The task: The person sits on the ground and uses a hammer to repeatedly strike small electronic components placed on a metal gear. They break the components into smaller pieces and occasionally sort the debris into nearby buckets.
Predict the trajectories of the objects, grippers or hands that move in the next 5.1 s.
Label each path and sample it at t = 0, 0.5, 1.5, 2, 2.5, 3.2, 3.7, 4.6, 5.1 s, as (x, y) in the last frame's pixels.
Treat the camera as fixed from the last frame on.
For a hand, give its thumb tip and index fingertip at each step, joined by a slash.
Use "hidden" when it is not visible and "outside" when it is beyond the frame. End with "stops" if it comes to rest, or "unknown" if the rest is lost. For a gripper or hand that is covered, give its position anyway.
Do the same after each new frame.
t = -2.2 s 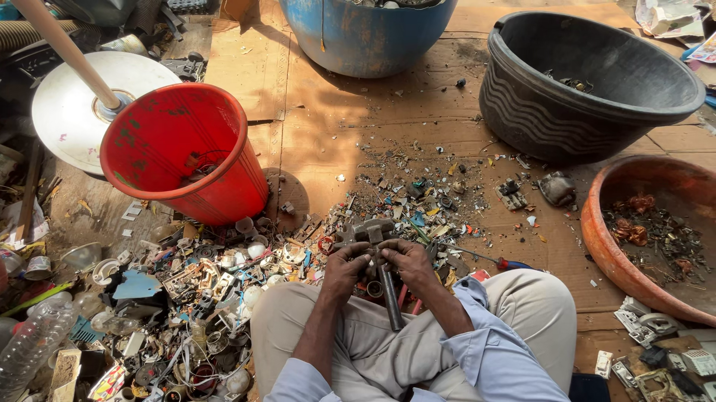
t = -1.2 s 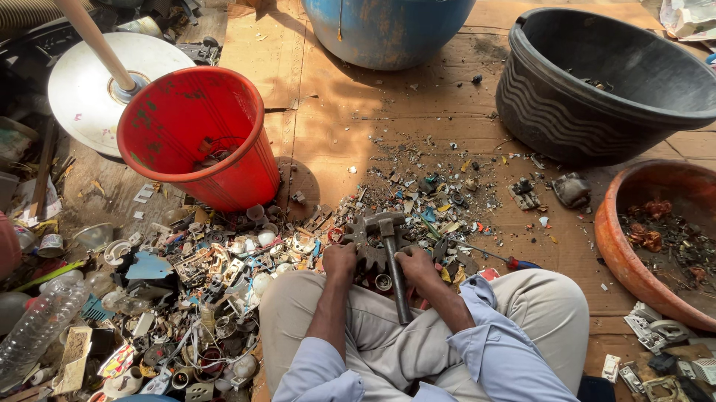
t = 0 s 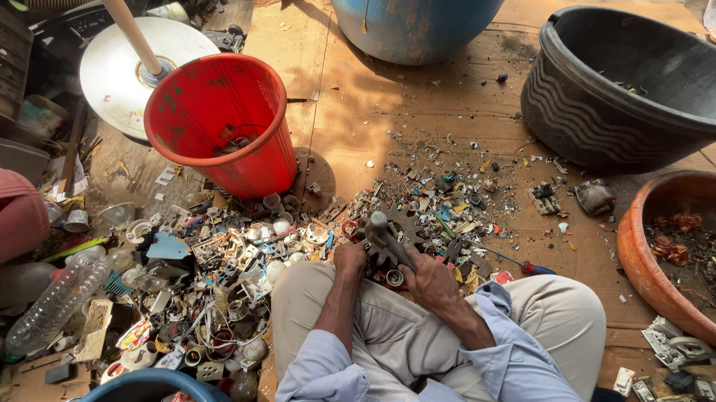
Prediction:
metal hammer: (392, 243) (401, 243) (415, 266) (417, 264) (423, 264) (419, 258) (414, 255) (388, 249) (417, 230)
small dark metal component: hidden (372, 240) (396, 249) (398, 247) (581, 217) hidden hidden hidden hidden
small red and brass component: hidden hidden hidden hidden hidden hidden (370, 239) (351, 236) (351, 236)
left hand: (361, 249)/(357, 256) (368, 239)/(370, 244) (395, 245)/(397, 251) (390, 240)/(392, 245) (385, 252)/(389, 233) (373, 234)/(372, 230) (360, 248)/(359, 232) (330, 243)/(344, 242) (320, 233)/(331, 231)
right hand: (401, 271)/(406, 249) (404, 264)/(413, 249) (403, 247)/(402, 247) (409, 240)/(406, 239) (596, 205)/(585, 205) (409, 246)/(414, 252) (403, 256)/(410, 265) (392, 261)/(398, 242) (402, 240)/(405, 229)

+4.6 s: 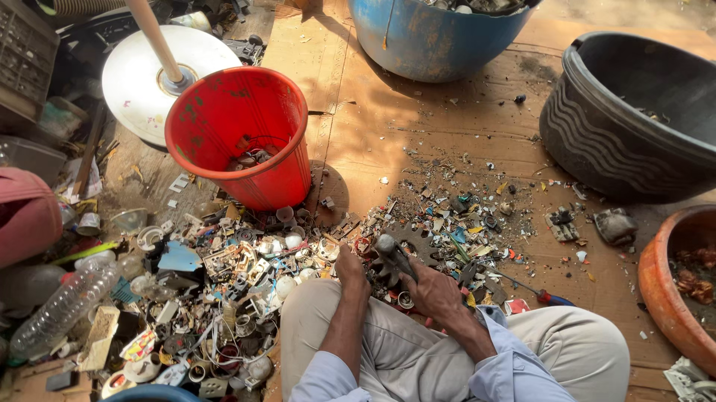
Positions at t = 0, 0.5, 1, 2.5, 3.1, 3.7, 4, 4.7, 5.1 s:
metal hammer: (398, 257) (430, 240) (434, 234) (422, 252) (429, 272) (433, 263) stops
small red and brass component: (362, 246) (362, 246) (379, 242) (365, 242) (420, 242) outside hidden hidden hidden
small white switch block: hidden hidden hidden hidden hidden hidden hidden (507, 180) (424, 223)
left hand: (341, 244)/(354, 245) (331, 234)/(342, 232) (369, 242)/(367, 239) (373, 246)/(368, 242) (401, 244)/(403, 238) (395, 233)/(393, 228) (394, 231)/(391, 226) (394, 226)/(394, 224) (426, 235)/(425, 218)
right hand: (403, 269)/(410, 251) (418, 252)/(422, 241) (425, 249)/(433, 249) (418, 259)/(430, 262) (418, 254)/(426, 239) (558, 156)/(550, 156) (461, 236)/(460, 222) (506, 181)/(508, 170) (430, 231)/(431, 225)

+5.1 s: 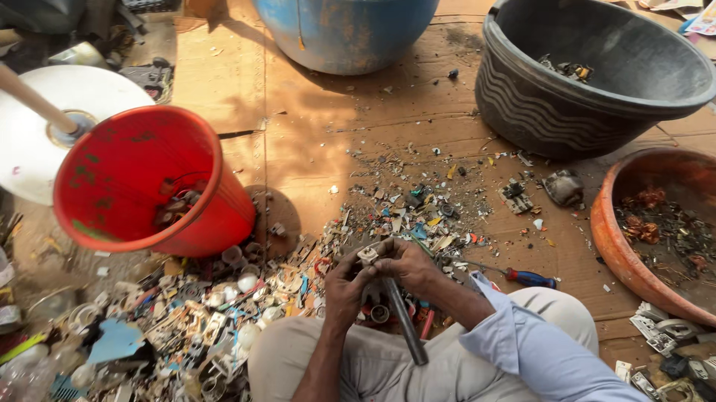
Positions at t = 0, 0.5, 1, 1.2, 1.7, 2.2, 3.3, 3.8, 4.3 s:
metal hammer: (398, 304) (389, 303) (368, 281) (364, 277) (363, 279) (389, 291) (384, 294) (384, 294) (388, 287)
small white switch block: (368, 255) (337, 276) (337, 275) (340, 277) (338, 274) (337, 282) (340, 270) (333, 278) (333, 285)
left hand: (373, 269)/(368, 249) (337, 280)/(328, 273) (345, 284)/(334, 286) (342, 283)/(333, 284) (345, 286)/(333, 287) (341, 295)/(333, 278) (340, 276)/(339, 266) (328, 281)/(329, 278) (334, 288)/(332, 283)
right hand: (377, 262)/(376, 253) (375, 286)/(377, 295) (370, 298)/(377, 271) (368, 294)/(373, 272) (369, 299)/(372, 270) (378, 285)/(381, 287) (373, 298)/(387, 288) (370, 292)/(384, 287) (375, 282)/(381, 282)

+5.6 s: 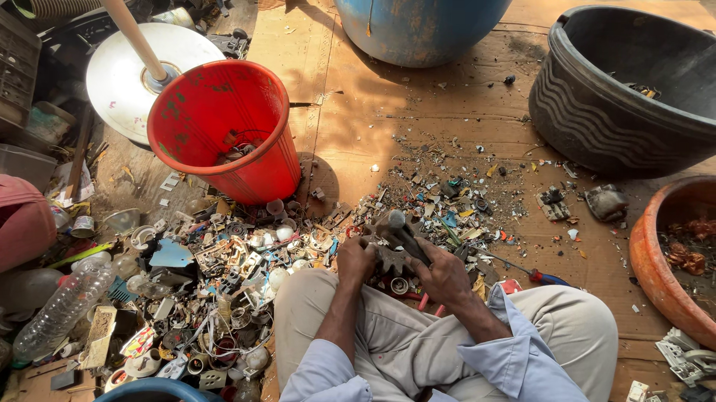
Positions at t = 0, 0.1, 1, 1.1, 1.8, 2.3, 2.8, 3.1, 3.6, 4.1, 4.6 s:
metal hammer: (408, 240) (409, 236) (397, 249) (400, 244) (401, 245) (411, 236) (427, 261) (420, 260) (418, 266) stops
small white switch block: (374, 242) (381, 241) (367, 244) (368, 244) (371, 244) (367, 246) (372, 245) (367, 237) (381, 246) (394, 251) (381, 246)
left hand: (375, 244)/(369, 248) (372, 241)/(365, 252) (359, 245)/(360, 250) (361, 245)/(362, 244) (366, 249)/(368, 247) (363, 250)/(369, 247) (369, 249)/(369, 245) (366, 241)/(365, 239) (378, 238)/(382, 239) (397, 250)/(400, 256) (381, 251)/(388, 231)
right hand: (408, 260)/(418, 239) (409, 256)/(419, 235) (403, 269)/(409, 252) (404, 265)/(411, 247) (404, 266)/(410, 243) (409, 256)/(416, 241) (416, 254)/(417, 259) (408, 262)/(424, 262) (407, 246)/(416, 232) (403, 245)/(399, 250) (425, 242)/(425, 245)

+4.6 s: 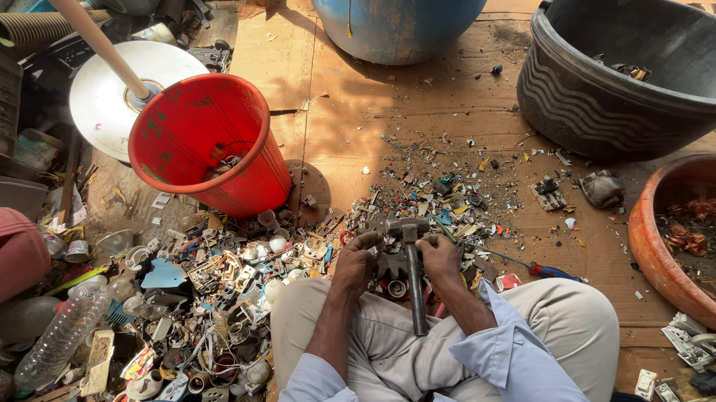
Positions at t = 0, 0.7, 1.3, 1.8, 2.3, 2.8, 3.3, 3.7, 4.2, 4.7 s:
metal hammer: (414, 270) (411, 262) (407, 262) (414, 262) (388, 256) (393, 255) (409, 250) (410, 261) (413, 262) (414, 274)
left hand: (373, 255)/(379, 234) (367, 246)/(364, 224) (371, 218)/(371, 218) (333, 220)/(335, 221) (306, 247)/(298, 236) (318, 242)/(319, 241) (354, 239)/(354, 235) (375, 245)/(371, 244) (375, 245)/(378, 249) (369, 289)/(373, 283)
right hand: (418, 242)/(418, 245) (400, 270)/(408, 276) (396, 271)/(405, 275) (399, 258)/(403, 263) (392, 266)/(407, 264) (399, 271)/(415, 270) (406, 251)/(417, 268) (401, 256)/(417, 273) (406, 257)/(411, 256) (596, 141)/(593, 145)

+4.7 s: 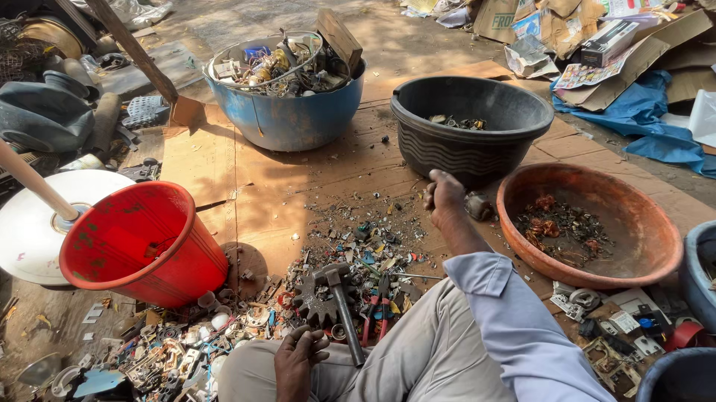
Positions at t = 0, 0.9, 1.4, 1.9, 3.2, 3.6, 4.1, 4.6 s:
metal hammer: (342, 306) (342, 306) (342, 306) (339, 314) (311, 294) (308, 291) (302, 291) (313, 286)
tiny metal contact piece: hidden (339, 348) (333, 354) (290, 314) (296, 308) stops
left hand: (304, 335)/(308, 330) (332, 348)/(340, 346) (326, 356)/(329, 346) (291, 314)/(291, 312) stops
right hand: (431, 174)/(430, 177) (347, 340)/(338, 339) (339, 348)/(331, 352) (338, 328)/(347, 315) (315, 311)/(316, 287) (316, 310)/(318, 285) (312, 307)/(312, 282) (320, 304)/(323, 280)

